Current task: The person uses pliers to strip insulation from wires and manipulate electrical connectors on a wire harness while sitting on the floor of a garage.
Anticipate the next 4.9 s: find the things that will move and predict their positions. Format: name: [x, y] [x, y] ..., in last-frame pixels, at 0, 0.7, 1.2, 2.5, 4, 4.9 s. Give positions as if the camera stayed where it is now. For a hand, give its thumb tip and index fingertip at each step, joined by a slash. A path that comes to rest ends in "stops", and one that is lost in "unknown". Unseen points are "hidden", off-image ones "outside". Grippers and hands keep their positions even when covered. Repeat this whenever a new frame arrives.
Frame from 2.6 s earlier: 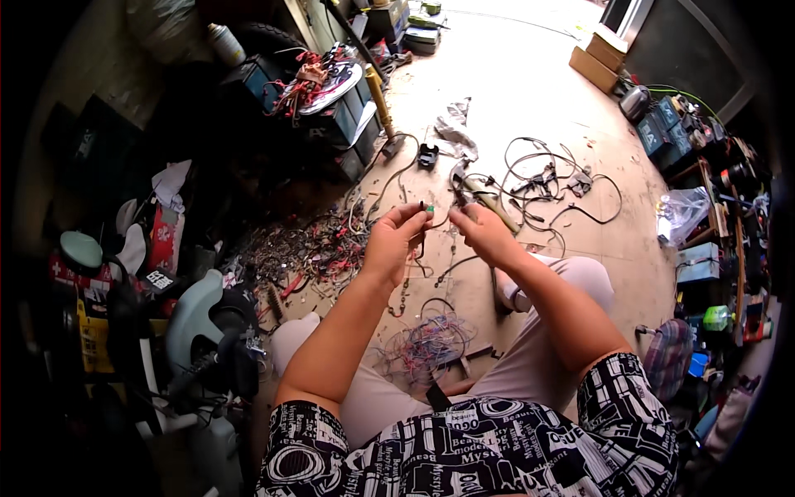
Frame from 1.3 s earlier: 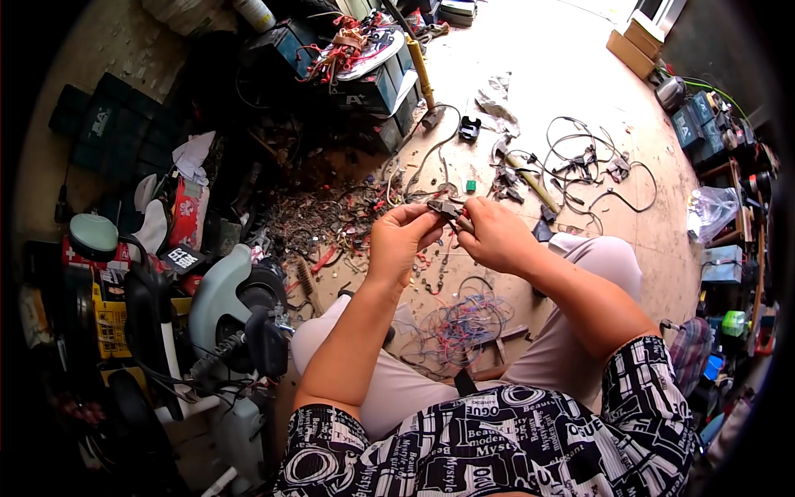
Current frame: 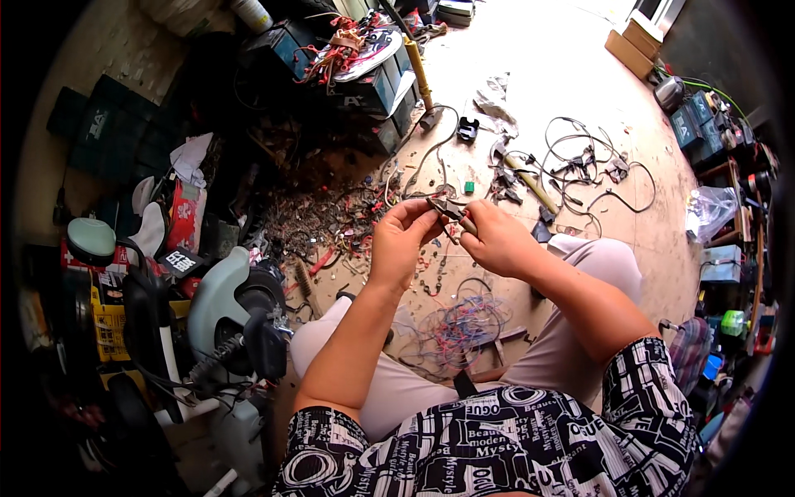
dark-handled pliers: [457, 217] [454, 216] [455, 217] [460, 222] [497, 223] [456, 222]
short black wire with connector: [443, 225] [445, 226] [448, 224] [451, 237] [439, 258] [451, 239]
left hand: [431, 213]/[434, 205] [433, 216]/[433, 209] [434, 215]/[433, 210] [440, 219]/[441, 214] [435, 253]/[438, 250] [452, 236]/[446, 237]
right hand: [464, 234]/[473, 221] [465, 233]/[472, 216] [464, 235]/[475, 218] [469, 237]/[482, 223] [488, 237]/[487, 239] [461, 235]/[471, 226]

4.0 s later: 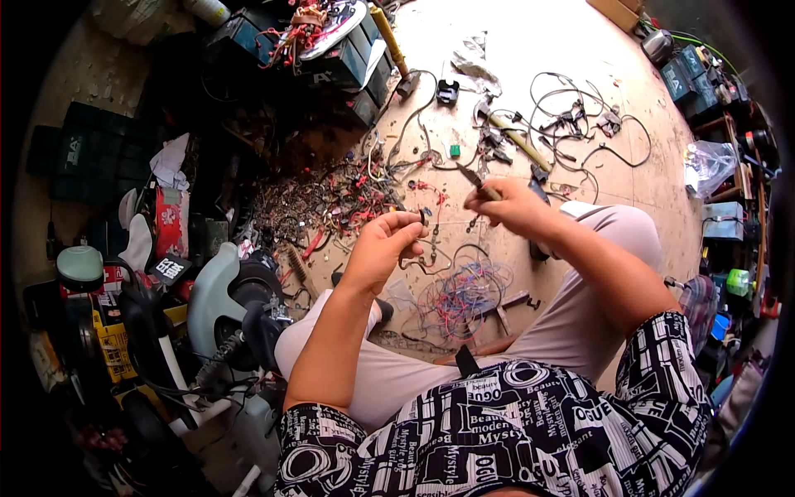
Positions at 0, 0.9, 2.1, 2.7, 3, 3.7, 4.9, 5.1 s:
dark-handled pliers: [482, 188] [437, 191] [457, 130] [460, 129] [460, 127] [455, 146] [447, 143] [433, 165]
short black wire with connector: [422, 231] [433, 210] [428, 154] [430, 157] [432, 157] [432, 169] hidden hidden
left hand: [418, 227]/[421, 223] [434, 207]/[428, 208] [418, 156]/[420, 152] [422, 158]/[425, 156] [421, 158]/[423, 157] [425, 162]/[430, 163] [410, 167]/[407, 175] [403, 181]/[402, 187]
right hand: [473, 204]/[473, 206] [443, 205]/[454, 194] [433, 143]/[435, 148] [439, 145]/[442, 155] [441, 148]/[442, 154] [436, 161]/[439, 166] [427, 145]/[430, 155] [411, 162]/[413, 179]

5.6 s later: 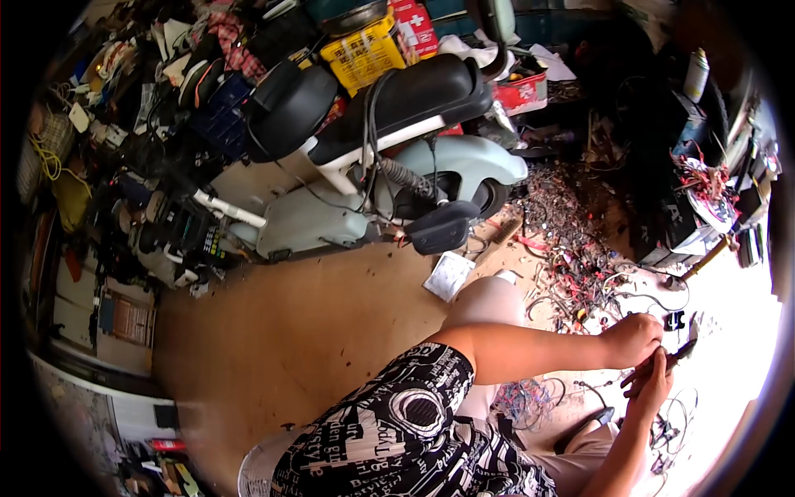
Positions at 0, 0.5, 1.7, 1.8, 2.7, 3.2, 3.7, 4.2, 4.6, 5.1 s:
dark-handled pliers: [672, 359] [673, 358] [674, 358] [676, 359] [652, 344] [654, 344] [649, 336] [648, 335] [645, 336] [640, 344]
short black wire with connector: hidden hidden [663, 343] [663, 347] [652, 322] [660, 321] [650, 314] [650, 315] [647, 316] hidden
left hand: [655, 344]/[650, 344] [653, 357]/[653, 353] [659, 332]/[655, 334] [655, 343]/[654, 344] [652, 325]/[656, 318] [659, 306]/[661, 313] [650, 301]/[652, 306] [650, 303]/[651, 308] [649, 303]/[649, 308] [645, 311]/[643, 315]
right hand: [662, 351]/[654, 352] [661, 356]/[657, 359] [665, 352]/[657, 357] [667, 352]/[658, 361] [640, 342]/[637, 343] [648, 343]/[648, 349] [642, 349]/[652, 348] [641, 348]/[652, 349] [641, 348]/[649, 352] [633, 357]/[635, 363]

